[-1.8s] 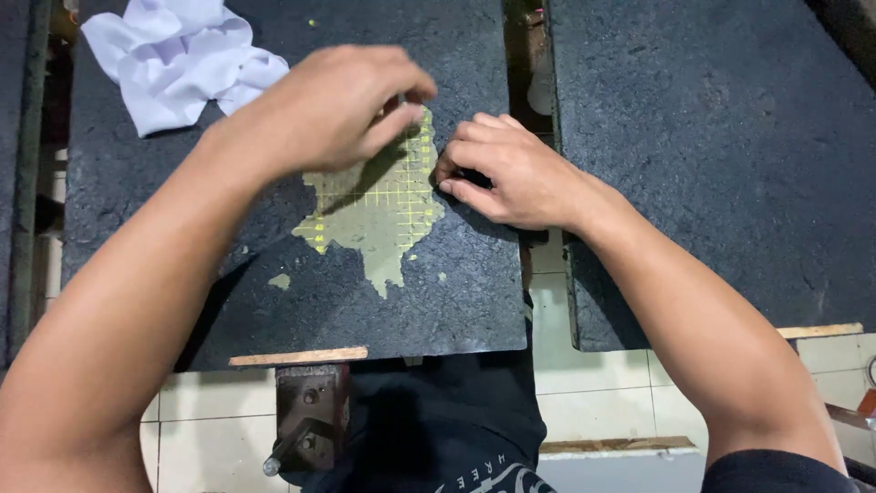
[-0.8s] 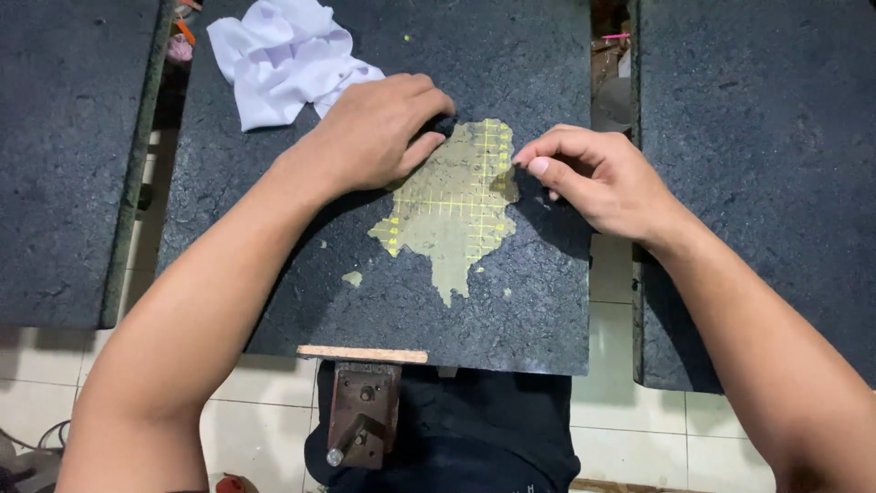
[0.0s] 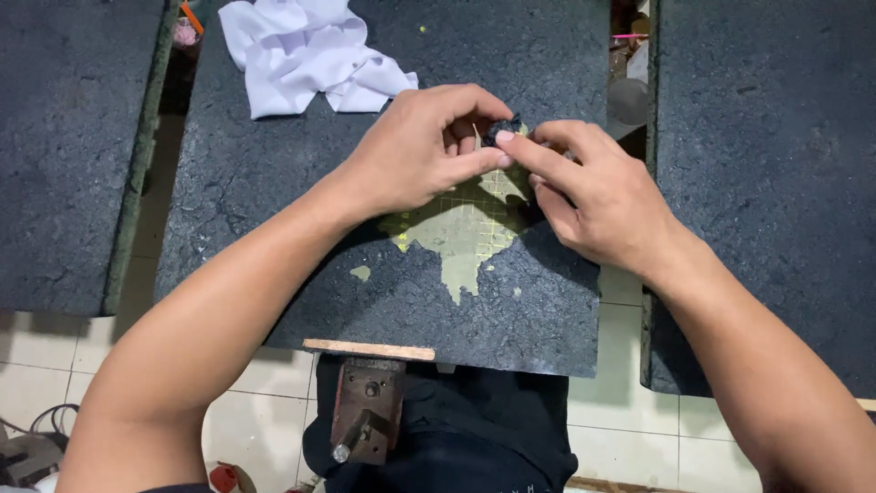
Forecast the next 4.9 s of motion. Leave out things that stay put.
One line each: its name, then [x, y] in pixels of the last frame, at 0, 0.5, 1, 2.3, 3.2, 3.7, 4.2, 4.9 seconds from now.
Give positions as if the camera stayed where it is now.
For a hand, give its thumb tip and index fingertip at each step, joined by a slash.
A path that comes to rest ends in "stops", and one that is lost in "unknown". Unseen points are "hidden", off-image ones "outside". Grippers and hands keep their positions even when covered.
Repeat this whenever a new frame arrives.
black lump of peeled coating: [501, 130] [505, 146] hidden [478, 86] [478, 86] [492, 106] [512, 131] [519, 146]
left hand: [506, 158]/[507, 125] [507, 159]/[523, 139] [484, 87]/[466, 79] [499, 228]/[518, 152] [521, 195]/[517, 164] [519, 131]/[522, 90] [506, 144]/[528, 109] [513, 150]/[534, 132]
right hand: [546, 174]/[506, 140] [602, 155]/[585, 103] [536, 199]/[536, 192] [635, 114]/[619, 143] [589, 151]/[572, 138] [574, 164]/[545, 128] [566, 156]/[530, 133] [583, 175]/[549, 147]

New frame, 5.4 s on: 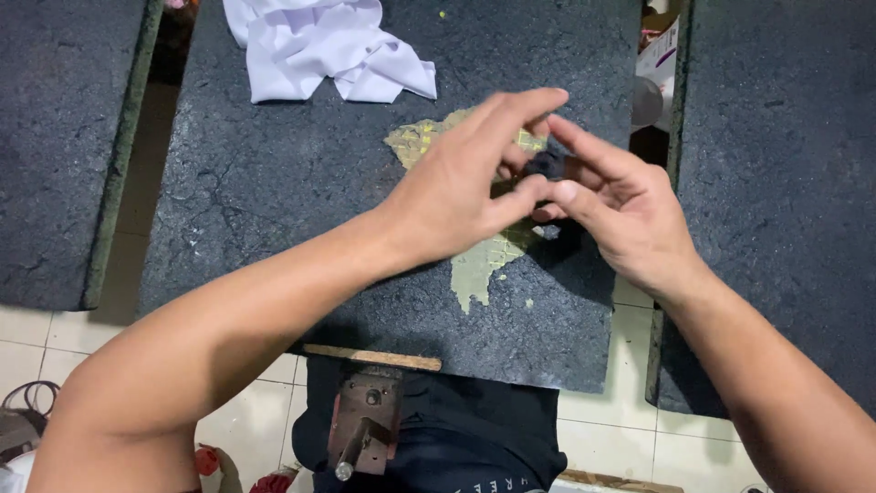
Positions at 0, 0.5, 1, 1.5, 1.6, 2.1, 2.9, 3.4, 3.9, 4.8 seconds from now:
black lump of peeled coating: [545, 164] [610, 149] [591, 48] [495, 60] stops
left hand: [549, 187]/[566, 102] [519, 202]/[528, 115] [461, 155]/[441, 64] [355, 118]/[350, 115] [379, 113]/[359, 112] [432, 105]/[417, 111] [429, 106]/[426, 102] [427, 105]/[426, 103] [444, 125]/[437, 108] [442, 105]/[433, 101]
right hand: [554, 195]/[552, 120] [616, 129]/[635, 137] [589, 57]/[595, 25] [529, 81]/[527, 40] [540, 96]/[541, 55] [551, 118]/[546, 111] [558, 117]/[553, 110] [557, 119]/[553, 109] [555, 119]/[553, 109] [556, 129]/[554, 116]

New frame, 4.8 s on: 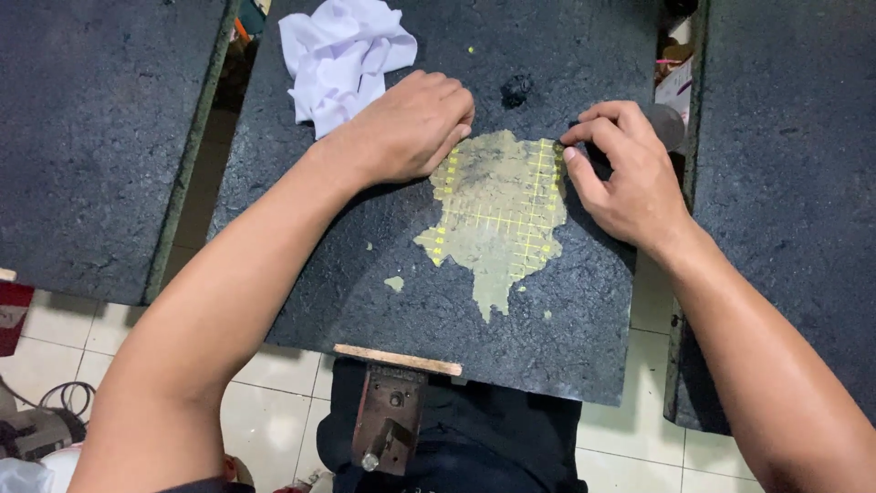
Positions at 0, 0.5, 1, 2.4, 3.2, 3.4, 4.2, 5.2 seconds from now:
left hand: [466, 130]/[458, 127] [468, 124]/[456, 129] [486, 145]/[461, 128] [485, 97]/[445, 91] [488, 130]/[461, 124] [483, 126]/[459, 120] [463, 50]/[457, 134] [527, 96]/[536, 62]
right hand: [571, 153]/[569, 141] [569, 152]/[568, 140] [568, 153]/[566, 143] [569, 151]/[568, 140] [523, 161]/[527, 141] [475, 142]/[481, 136] [492, 131]/[484, 114] [569, 80]/[561, 76]

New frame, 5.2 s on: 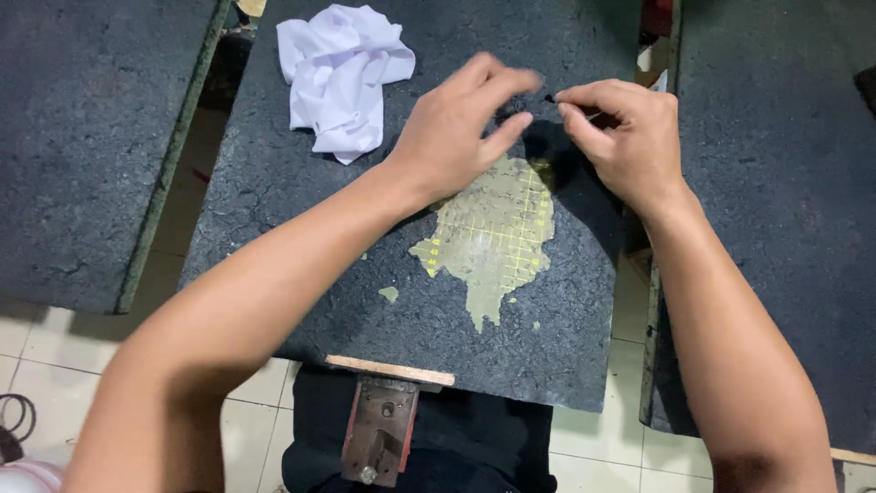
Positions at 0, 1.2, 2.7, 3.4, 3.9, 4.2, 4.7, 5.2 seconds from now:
black lump of peeled coating: [513, 105] [511, 147] [525, 139] [544, 109] [507, 119] stops
left hand: [527, 118]/[536, 87] [521, 176]/[530, 139] [525, 175]/[531, 124] [461, 154]/[431, 140] [451, 147]/[463, 136] [448, 137]/[449, 143] [442, 131]/[450, 135] [446, 131]/[450, 129]
right hand: [564, 105]/[557, 101] [535, 145]/[530, 142] [539, 127]/[511, 123] [548, 114]/[529, 82] [527, 136]/[520, 88] [541, 130]/[539, 92] [487, 157]/[488, 138] [482, 140]/[478, 147]

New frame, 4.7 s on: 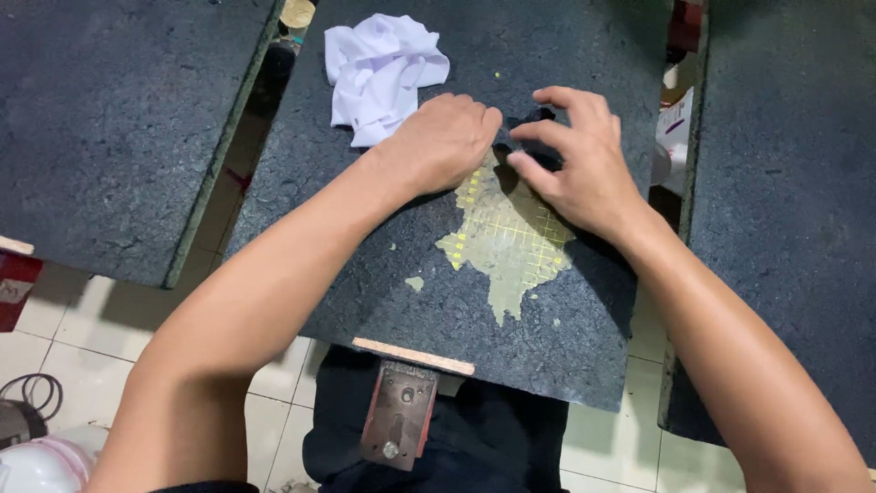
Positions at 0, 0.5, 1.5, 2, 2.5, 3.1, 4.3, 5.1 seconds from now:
left hand: [470, 135]/[477, 139] [474, 135]/[478, 133] [470, 103]/[454, 108] [506, 149]/[506, 131] [505, 143]/[496, 136] [500, 132]/[486, 126] [480, 125]/[472, 125] [474, 130]/[469, 135]
right hand: [514, 159]/[515, 141] [509, 143]/[505, 150] [502, 128]/[502, 137] [544, 107]/[531, 102] [516, 150]/[510, 134] [514, 131]/[516, 136] [518, 122]/[515, 123] [503, 145]/[494, 143]

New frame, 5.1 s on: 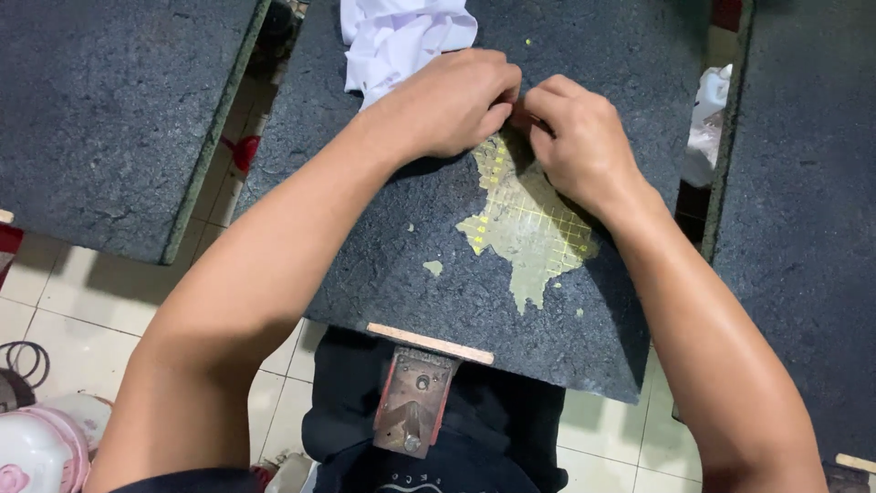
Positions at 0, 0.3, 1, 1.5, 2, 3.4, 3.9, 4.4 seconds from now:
white cloth: [401, 38] [401, 38] [401, 38] [401, 38] [414, 21] [652, 111] [577, 82] [694, 78]
black lump of peeled coating: [578, 102] [578, 102] [578, 102] [589, 93] [640, 61] [534, 202] [534, 202] hidden
left hand: [504, 105]/[497, 109] [508, 102]/[525, 54] [548, 140]/[566, 82] [550, 150]/[579, 79] [472, 72]/outside [531, 12]/[552, 41] [538, 187]/[538, 154] [482, 69]/[501, 45]
right hand: [533, 122]/[523, 120] [519, 111]/[525, 110] [609, 76]/[604, 73] [592, 88]/[587, 77] [651, 63]/[640, 35] [656, 43]/[677, 9] [538, 126]/[555, 85] [619, 63]/[685, 23]

